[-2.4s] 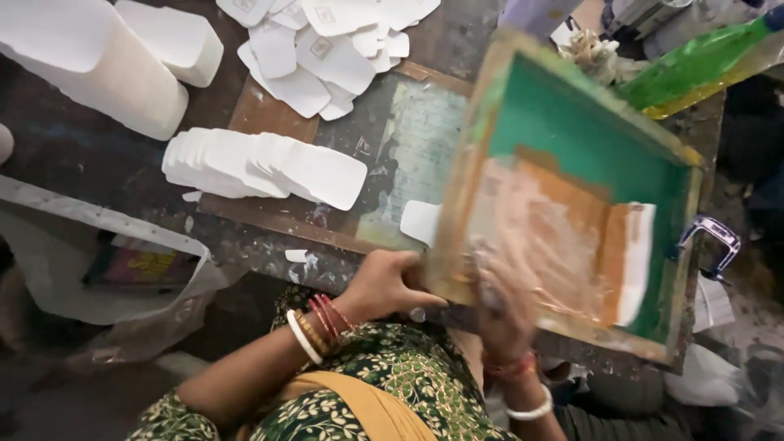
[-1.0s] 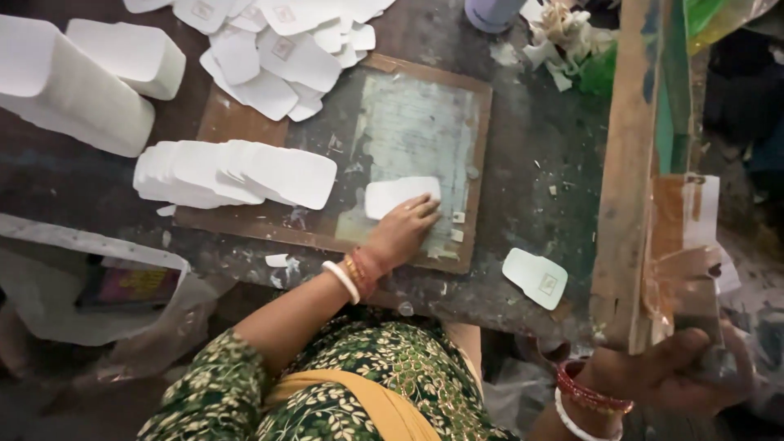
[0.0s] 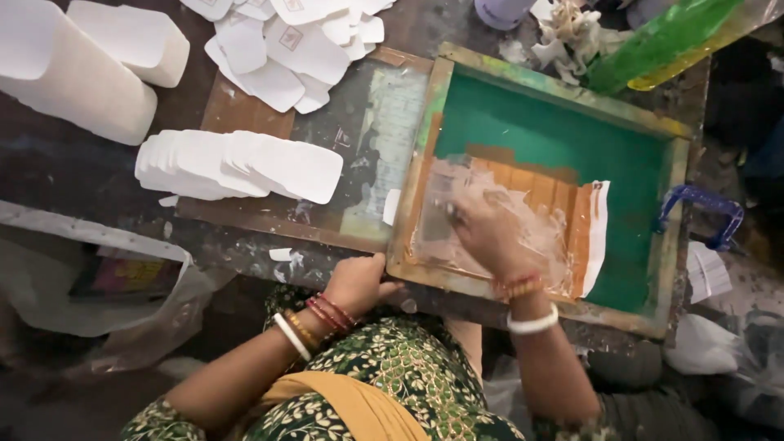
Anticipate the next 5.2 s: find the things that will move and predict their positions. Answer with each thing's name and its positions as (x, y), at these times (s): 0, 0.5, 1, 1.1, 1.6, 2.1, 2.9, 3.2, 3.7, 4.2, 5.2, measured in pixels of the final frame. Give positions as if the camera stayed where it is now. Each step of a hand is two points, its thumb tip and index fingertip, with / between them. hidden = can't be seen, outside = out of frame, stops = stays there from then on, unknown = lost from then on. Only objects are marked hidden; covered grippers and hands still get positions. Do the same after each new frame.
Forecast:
wooden screen printing frame with green mesh: (545, 196) (547, 193) (615, 180) (622, 166) (659, 174) (658, 173) (545, 199) (542, 198) (589, 183) (635, 174) (650, 180)
small ink squeegee: (443, 202) (436, 255) (574, 302) (587, 299) (677, 320) (680, 304) (445, 201) (434, 236) (550, 297) (638, 308) (662, 313)
white cutout piece: (392, 207) (392, 207) (433, 217) (402, 133) outside hidden hidden hidden hidden hidden hidden
white cutout piece: (303, 169) (303, 169) (303, 169) (303, 169) (320, 181) (419, 207) (391, 208) (391, 208) (416, 227) (247, 31) (247, 31)
white cutout piece: hidden hidden hidden hidden hidden (292, 171) (292, 171) (292, 171) (292, 171) (296, 175) (416, 214)
left hand: (402, 286)/(378, 275) (397, 283)/(385, 270) (408, 200)/(402, 189) (374, 136)/(365, 138) (347, 214)/(347, 212) (437, 243)/(453, 229) (402, 286)/(377, 269) (396, 285)/(376, 270) (395, 222)/(384, 196) (313, 188)/(306, 160) (432, 251)/(449, 237)
right hand: (451, 216)/(449, 207) (448, 288)/(435, 265) (581, 310)/(597, 307) (592, 326)/(606, 323) (674, 361)/(699, 354) (676, 347)/(691, 346) (452, 217)/(455, 215) (428, 262)/(429, 237) (554, 314)/(568, 306) (626, 342)/(648, 339) (665, 349)/(683, 348)

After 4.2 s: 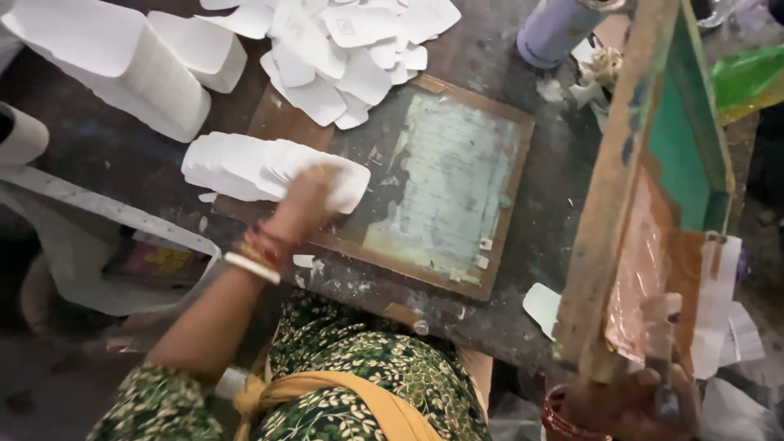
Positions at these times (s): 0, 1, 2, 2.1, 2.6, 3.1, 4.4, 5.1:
wooden screen printing frame with green mesh: (662, 202) (675, 207) (665, 213) (664, 213) (661, 204) (660, 206) (557, 229) (607, 212)
small ink squeegee: (662, 337) (686, 340) (663, 328) (663, 328) (663, 322) (648, 322) (472, 206) (572, 314)
white cutout piece: (333, 181) (441, 229) (446, 219) (447, 211) (442, 229) (450, 223) (410, 226) (436, 239)
left hand: (346, 197)/(342, 171) (453, 268)/(472, 256) (461, 257)/(477, 252) (473, 249)/(478, 242) (458, 269)/(471, 268) (465, 258)/(481, 240) (415, 305)/(389, 289) (423, 232)/(412, 208)
right hand: (648, 370)/(672, 370) (687, 375)/(708, 380) (664, 359)/(683, 357) (665, 357)/(682, 357) (666, 358)/(684, 356) (645, 344)/(665, 346) (473, 213)/(465, 197) (581, 337)/(595, 333)

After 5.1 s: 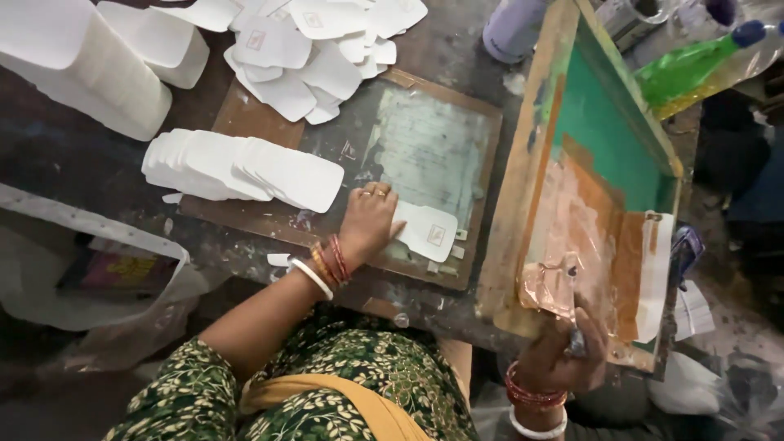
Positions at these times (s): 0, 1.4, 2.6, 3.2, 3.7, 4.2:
wooden screen printing frame with green mesh: (590, 196) (644, 192) (544, 209) (591, 194) (625, 181) (637, 190)
small ink squeegee: (560, 296) (666, 322) (450, 189) (551, 297) (632, 308) (650, 314)
white cutout piece: (424, 229) (275, 36) stops
white cutout piece: (305, 179) (416, 204) (395, 214) (426, 232) hidden hidden
white cutout piece: hidden (297, 174) (297, 174) (297, 174) (297, 174) (375, 208)
left hand: (408, 223)/(397, 198) (432, 243)/(445, 227) (398, 291)/(374, 277) (419, 247)/(419, 220) (310, 127)/(290, 102) (391, 250)/(400, 236)
right hand: (570, 318)/(582, 313) (672, 351)/(689, 357) (450, 210)/(443, 192) (552, 315)/(566, 307) (626, 337)/(647, 339) (643, 345)/(670, 348)

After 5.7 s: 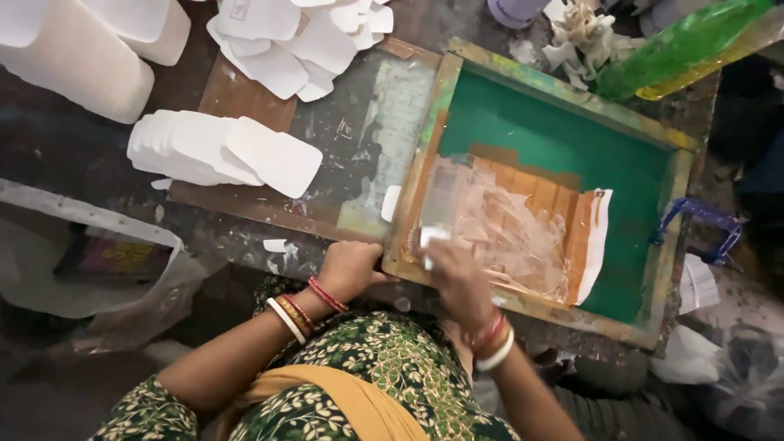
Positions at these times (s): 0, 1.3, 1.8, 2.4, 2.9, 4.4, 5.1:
wooden screen printing frame with green mesh: (543, 196) (695, 184) (675, 186) (614, 181) (553, 203) (680, 187) (662, 185)
small ink squeegee: (432, 243) (693, 334) (690, 318) (570, 296) (453, 184) (676, 335) (674, 313)
white cutout piece: (277, 157) (287, 157) (430, 191) (421, 209) (421, 209) hidden hidden
white cutout piece: hidden hidden (285, 160) (285, 160) (285, 160) (289, 155) (422, 204)
left hand: (397, 281)/(371, 265) (314, 197)/(309, 183) (443, 231)/(455, 218) (442, 298)/(451, 293) (399, 285)/(376, 270) (314, 197)/(308, 189) (435, 243)/(451, 233)
right hand: (430, 268)/(423, 249) (671, 371)/(700, 361) (694, 358)/(710, 355) (553, 291)/(569, 281) (454, 206)/(449, 189) (644, 345)/(660, 371) (675, 345)/(698, 344)

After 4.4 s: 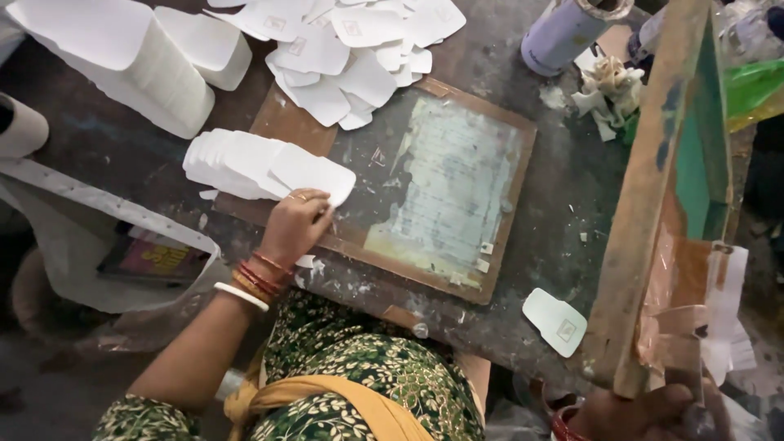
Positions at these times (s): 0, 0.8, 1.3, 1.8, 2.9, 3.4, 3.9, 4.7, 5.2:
wooden screen printing frame with green mesh: (680, 208) (666, 208) (573, 228) (567, 223) hidden hidden hidden (699, 220) (590, 201)
small ink squeegee: (682, 353) (682, 334) (474, 277) (455, 269) hidden hidden hidden (727, 347) (510, 295)
fanned stack of white cutouts: (255, 165) (255, 165) (255, 165) (255, 165) (243, 166) (329, 177) stops
white cutout piece: (314, 174) (435, 225) (418, 225) (418, 225) hidden hidden hidden hidden hidden
white cutout piece: hidden (280, 166) (280, 166) (280, 166) (263, 163) (353, 177) (357, 173) (435, 220) (430, 222)
left hand: (334, 214)/(329, 206) (447, 263)/(464, 255) (429, 299)/(413, 288) (418, 300)/(394, 281) (228, 127)/(212, 128) (324, 164)/(292, 146) (390, 218)/(389, 210) (454, 259)/(465, 254) (437, 290)/(434, 284)
right hand: (652, 363)/(667, 388) (684, 365)/(709, 367) (483, 283)/(488, 273) (459, 292)/(446, 272) unknown

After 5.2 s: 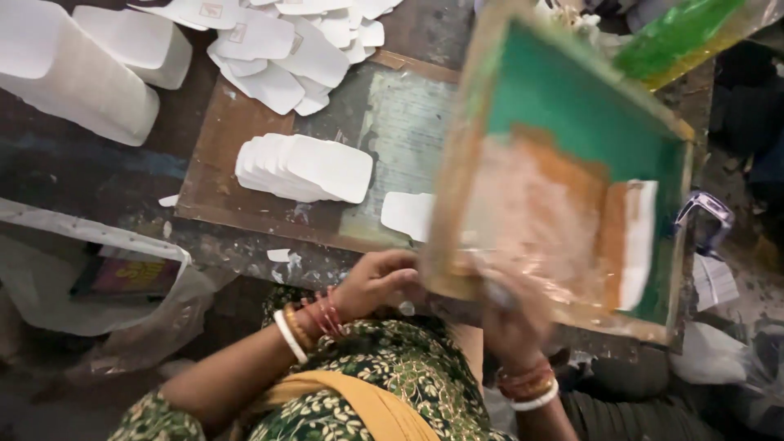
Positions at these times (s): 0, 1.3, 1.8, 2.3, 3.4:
wooden screen printing frame with green mesh: (566, 184) (678, 186) (689, 192) (700, 199) (539, 202)
small ink squeegee: (492, 284) (721, 318) (730, 324) (740, 331) (436, 258)
white cutout piece: (408, 214) (414, 168) hidden hidden hidden
white cutout piece: (331, 167) (331, 167) (351, 182) (422, 213) (392, 213)
left hand: (420, 283)/(416, 276) (380, 150)/(377, 143) (374, 224)/(379, 215) (439, 253)/(455, 236) (400, 290)/(375, 274)
right hand: (493, 281)/(498, 269) (710, 373)/(730, 362) unknown

